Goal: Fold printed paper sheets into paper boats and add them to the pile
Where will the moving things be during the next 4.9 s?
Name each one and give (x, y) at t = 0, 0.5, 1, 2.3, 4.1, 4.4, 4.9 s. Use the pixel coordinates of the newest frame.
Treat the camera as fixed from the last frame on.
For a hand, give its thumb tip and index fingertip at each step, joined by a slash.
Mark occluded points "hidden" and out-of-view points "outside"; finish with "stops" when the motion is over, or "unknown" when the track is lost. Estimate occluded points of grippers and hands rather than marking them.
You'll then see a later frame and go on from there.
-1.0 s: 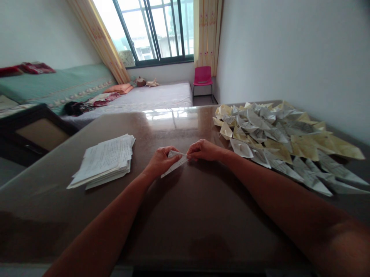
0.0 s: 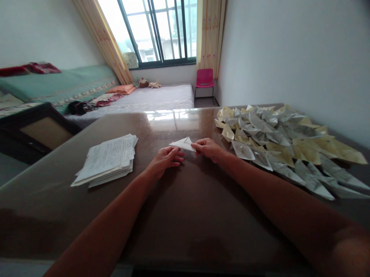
folded printed paper boat: (183, 144) (180, 146) (176, 148) (187, 160) stops
left hand: (181, 148)/(182, 151) (181, 147)/(181, 148) (182, 150)/(180, 150) (179, 160)/(182, 158) (174, 165)/(172, 168) (178, 163)/(180, 160) (185, 168)/(188, 168)
right hand: (191, 145)/(196, 154) (187, 152)/(195, 159) (185, 149)/(190, 153) (199, 160)/(191, 160) (193, 162)/(184, 153) stops

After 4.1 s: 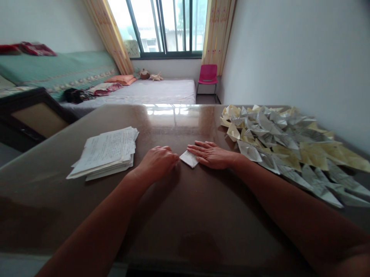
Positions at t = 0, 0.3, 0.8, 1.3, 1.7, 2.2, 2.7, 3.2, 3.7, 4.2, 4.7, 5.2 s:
folded printed paper boat: (189, 158) (190, 158) (192, 159) (193, 157) (192, 156) (191, 156) (192, 156) (193, 157) (191, 156) (191, 155) (187, 164) (186, 142)
left hand: (177, 162)/(175, 165) (181, 160)/(183, 157) (189, 166)/(192, 166) (188, 162)/(190, 161) (188, 163)/(189, 162) (183, 155)/(185, 156) (185, 152)/(186, 149) (188, 157)/(190, 156) (180, 162)/(187, 162) (179, 161)/(183, 162) (187, 157)/(187, 153) (185, 149)/(180, 146)
right hand: (197, 160)/(187, 150) (196, 160)/(187, 150) (197, 159)/(187, 150) (198, 166)/(191, 158) (197, 159)/(192, 159) (196, 152)/(194, 151) (195, 150)/(198, 150) (195, 150)/(194, 151) (202, 159)/(196, 157) (195, 151)/(198, 150) (189, 157)/(190, 155) (189, 149)/(192, 148)

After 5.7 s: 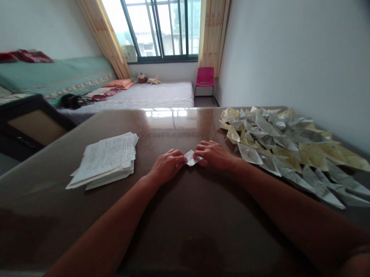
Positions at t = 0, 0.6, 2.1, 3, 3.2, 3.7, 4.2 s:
left hand: (185, 163)/(188, 164) (185, 154)/(186, 152) (184, 163)/(190, 159) (183, 159)/(183, 157) (183, 158)/(183, 159) (188, 154)/(188, 148) (188, 156)/(190, 150)
right hand: (198, 162)/(196, 160) (197, 156)/(197, 155) (198, 165)/(196, 165) (191, 157)/(186, 151) (186, 161)/(186, 146) (192, 150)/(187, 149) (191, 153)/(185, 152)

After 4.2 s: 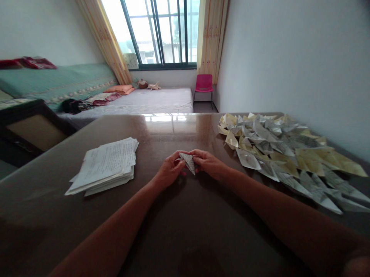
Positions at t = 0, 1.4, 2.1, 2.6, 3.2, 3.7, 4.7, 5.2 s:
folded printed paper boat: (188, 162) (182, 156) (181, 154) (182, 155) (184, 156) (183, 154) (185, 149) (185, 154)
left hand: (188, 161)/(190, 156) (178, 157)/(180, 156) (180, 168)/(187, 161) (179, 167)/(187, 160) (180, 157)/(182, 155) (181, 152)/(182, 153) (177, 146)/(179, 147) (182, 152)/(182, 154)
right hand: (190, 158)/(185, 157) (190, 156)/(184, 156) (189, 161)/(181, 157) (188, 159)/(181, 154) (185, 159)/(186, 152) (186, 151)/(185, 154) (189, 146)/(189, 148) (185, 150)/(185, 151)

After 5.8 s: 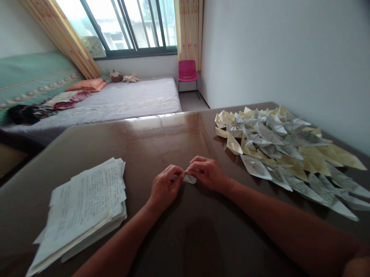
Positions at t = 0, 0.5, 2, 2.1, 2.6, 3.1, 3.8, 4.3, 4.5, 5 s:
folded printed paper boat: (190, 178) (190, 179) (185, 162) (185, 163) (186, 165) stops
left hand: (183, 174)/(183, 177) (185, 175)/(184, 178) (180, 169)/(178, 173) (178, 168)/(175, 173) (181, 172)/(176, 176) (184, 175)/(178, 176) (181, 169)/(178, 179) (184, 172)/(180, 177) (183, 170)/(177, 178) (175, 175)/(178, 175)
right hand: (187, 174)/(188, 176) (187, 173)/(188, 176) (198, 155)/(198, 157) (197, 155)/(198, 157) (189, 172)/(189, 161) (191, 166)/(190, 166) (189, 166)/(191, 170) (188, 168)/(193, 172) (190, 163)/(194, 175) (192, 167)/(193, 158)

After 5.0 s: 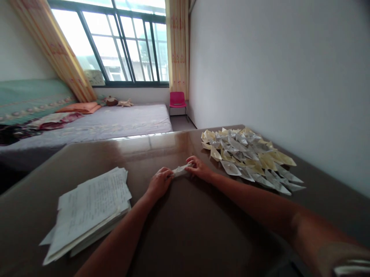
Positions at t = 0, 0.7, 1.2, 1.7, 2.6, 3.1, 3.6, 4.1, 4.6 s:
folded printed paper boat: (180, 170) (181, 174) (180, 175) (214, 144) hidden hidden hidden hidden hidden
white printed paper sheet: (90, 208) (90, 208) (90, 208) (90, 208) (90, 208) (98, 206) (99, 205) (94, 207) (155, 177)
left hand: (172, 177)/(174, 178) (174, 179)/(177, 180) (174, 176)/(176, 176) (174, 175)/(174, 166) (166, 197)/(170, 192) (107, 221)/(105, 209) (100, 219)/(101, 216) (93, 213)/(94, 214) (160, 189)/(161, 188)
right hand: (185, 169)/(186, 163) (185, 175)/(185, 171) (183, 174)/(181, 176) (217, 146)/(214, 147) (199, 191)/(197, 194) (199, 190)/(196, 192) (199, 191)/(196, 192) (200, 191)/(196, 192) (186, 180)/(176, 164)

